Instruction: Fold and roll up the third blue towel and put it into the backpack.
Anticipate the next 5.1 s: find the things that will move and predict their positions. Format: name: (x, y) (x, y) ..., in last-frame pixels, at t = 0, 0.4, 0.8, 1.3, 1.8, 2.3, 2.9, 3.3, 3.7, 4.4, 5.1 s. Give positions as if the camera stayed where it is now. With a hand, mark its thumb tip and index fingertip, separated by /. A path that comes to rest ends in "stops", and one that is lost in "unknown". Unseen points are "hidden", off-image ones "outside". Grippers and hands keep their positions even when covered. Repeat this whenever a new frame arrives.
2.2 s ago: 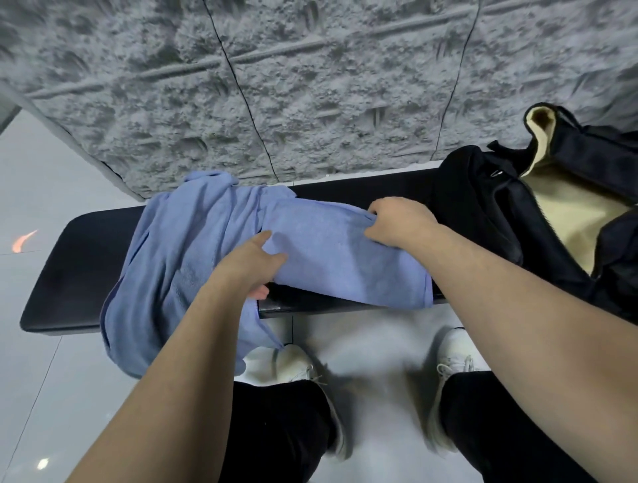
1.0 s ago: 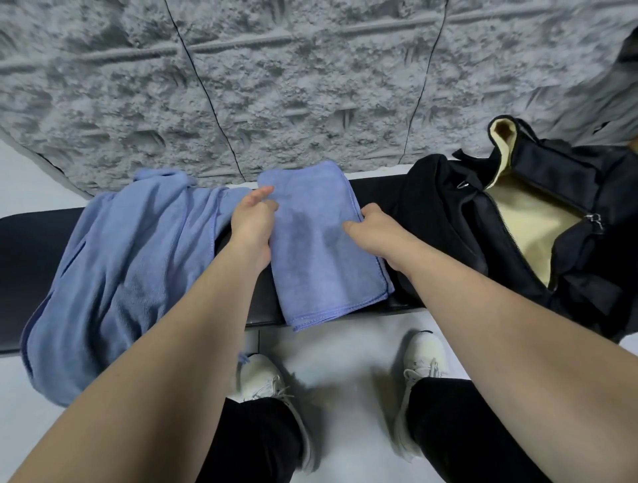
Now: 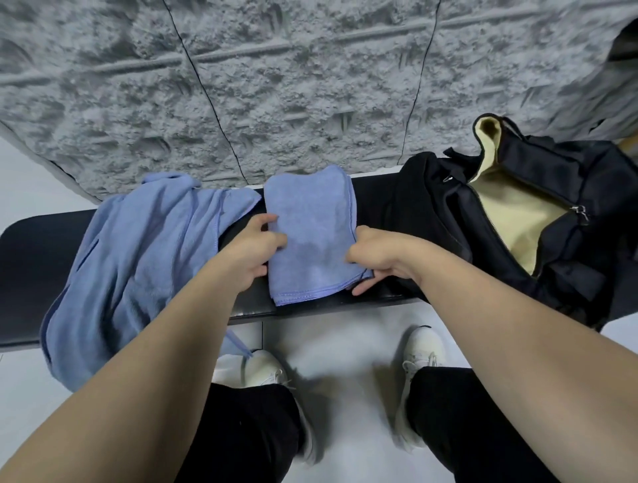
left hand: (283, 245)/(281, 219) (283, 258)/(277, 243) (307, 292)/(310, 287) (284, 314)/(298, 295) (290, 306)/(300, 295) (278, 289)/(297, 284) (291, 298)/(295, 283) (275, 279)/(291, 284) (299, 278)/(308, 258) (284, 261)/(294, 256) (283, 270)/(293, 249)
right hand: (353, 258)/(341, 256) (368, 271)/(371, 253) (335, 298)/(325, 282) (351, 297)/(341, 290) (354, 294)/(341, 289) (351, 283)/(343, 278) (346, 276)/(340, 274) (355, 273)/(336, 263) (356, 267)/(344, 266) (361, 259)/(345, 258) (353, 266)/(341, 257)

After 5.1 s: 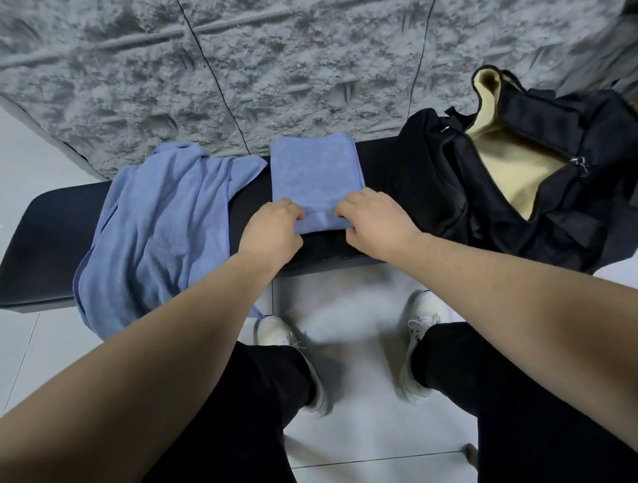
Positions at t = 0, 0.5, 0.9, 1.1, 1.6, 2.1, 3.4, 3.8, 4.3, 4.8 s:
blue towel: (316, 185) (325, 194) (328, 196) (327, 194) (326, 189) (326, 189) (332, 200) (333, 198) (333, 197) (334, 205)
left hand: (289, 229)/(299, 210) (301, 240)/(307, 232) (304, 239)/(305, 232) (305, 229)/(305, 227) (298, 221)/(307, 217) (313, 228)/(312, 213) (311, 230)/(316, 219) (310, 225)/(319, 227) (316, 236)/(318, 218) (324, 234)/(321, 232)
right hand: (356, 223)/(344, 215) (365, 234)/(347, 229) (362, 234)/(345, 222) (362, 230)/(349, 215) (362, 213)/(343, 214) (360, 224)/(353, 223) (357, 228)/(346, 220) (359, 245)/(357, 240) (355, 228)/(343, 215) (354, 231)/(352, 230)

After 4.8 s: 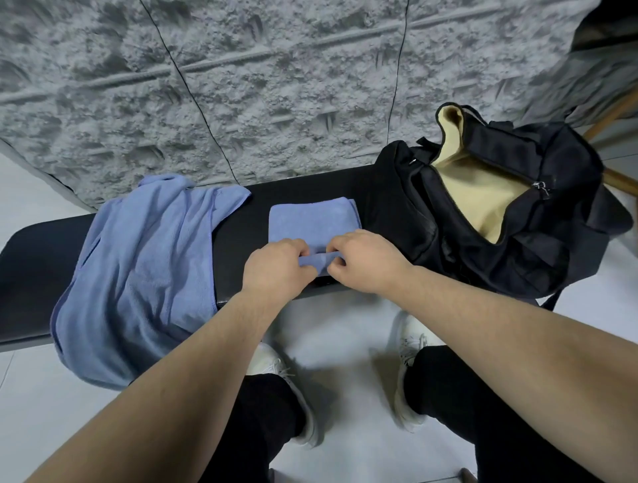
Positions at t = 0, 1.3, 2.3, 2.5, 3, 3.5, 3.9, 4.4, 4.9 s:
blue towel: (314, 233) (316, 233) (316, 235) (317, 235) (315, 246) (319, 249) (319, 251) (315, 267) (325, 263)
left hand: (305, 261)/(303, 259) (304, 265)/(307, 243) (310, 253)/(311, 265) (313, 255)/(310, 251) (313, 270)/(306, 253) (304, 254)/(305, 254) (297, 247)/(301, 247) (313, 277)/(311, 256) (319, 261)/(309, 258)
right hand: (335, 258)/(332, 256) (337, 258)/(317, 242) (338, 279)/(325, 259) (335, 270)/(323, 257) (325, 267)/(324, 264) (330, 266)/(320, 251) (341, 273)/(332, 263) (324, 267)/(327, 258) (332, 281)/(331, 259)

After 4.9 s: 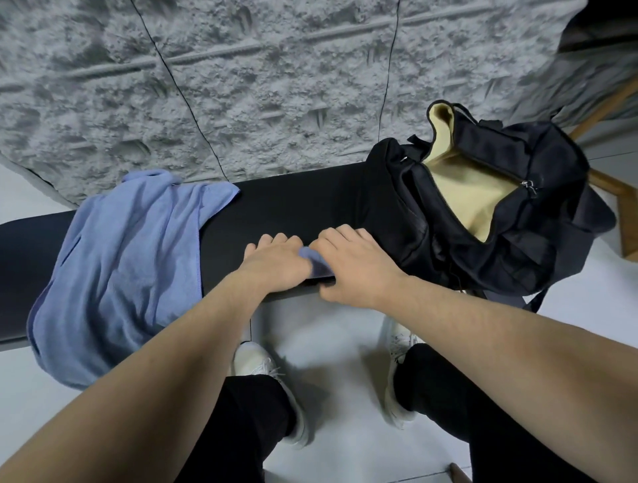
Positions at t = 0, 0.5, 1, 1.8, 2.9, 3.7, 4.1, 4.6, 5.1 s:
blue towel: (315, 262) (309, 260) (311, 266) (338, 274) (533, 206) (452, 193) (445, 203) stops
left hand: (309, 260)/(299, 256) (305, 268)/(304, 243) (313, 284)/(302, 253) (303, 273)/(322, 239) (472, 232)/(442, 220) (445, 224)/(425, 215) (455, 229)/(451, 194) (445, 225)/(447, 206) (458, 238)/(441, 213)
right hand: (322, 280)/(321, 258) (315, 261)/(320, 253) (313, 288)/(314, 252) (312, 286)/(328, 250) (534, 166)/(520, 201) (460, 157)/(460, 163) (453, 182)/(451, 176) (456, 189)/(450, 176) (452, 196)/(447, 182)

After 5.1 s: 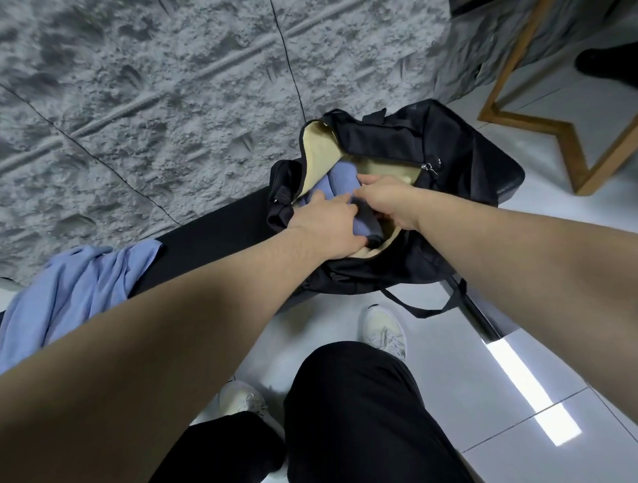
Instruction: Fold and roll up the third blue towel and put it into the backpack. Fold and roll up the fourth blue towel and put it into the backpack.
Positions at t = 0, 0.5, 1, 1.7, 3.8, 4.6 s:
blue towel with lettering: (80, 289) (80, 289) (80, 289) (80, 289) (227, 271) (227, 264)
left hand: (366, 236)/(350, 215) (360, 226)/(350, 221) (234, 277)/(239, 263) (125, 348)/(119, 326) (173, 240)/(191, 253) (157, 251)/(164, 255)
right hand: (355, 196)/(352, 181) (344, 181)/(333, 187) (216, 224)/(198, 234) (150, 306)/(146, 309) (172, 243)/(184, 254) (211, 227)/(204, 204)

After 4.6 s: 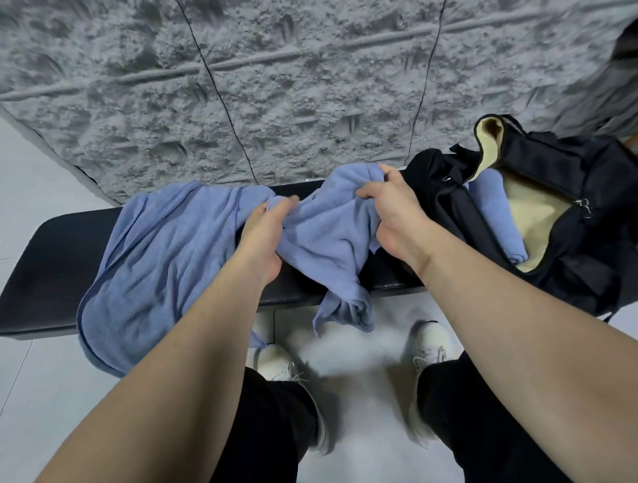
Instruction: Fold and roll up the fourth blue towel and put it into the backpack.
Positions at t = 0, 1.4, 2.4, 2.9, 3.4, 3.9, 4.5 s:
blue towel with lettering: (331, 234) (323, 239) (325, 247) (330, 253) (325, 252) (327, 249) (325, 247)
left hand: (296, 200)/(296, 206) (276, 163)/(288, 168) (291, 240)/(272, 239) (250, 219)/(250, 208) (305, 307)/(298, 291) (262, 263)/(278, 245) (273, 286)/(292, 276)
right hand: (360, 194)/(362, 170) (359, 168)/(362, 142) (356, 233)/(365, 199) (370, 212)/(377, 176) (355, 296)/(348, 281) (372, 252)/(358, 248) (363, 259)/(350, 257)

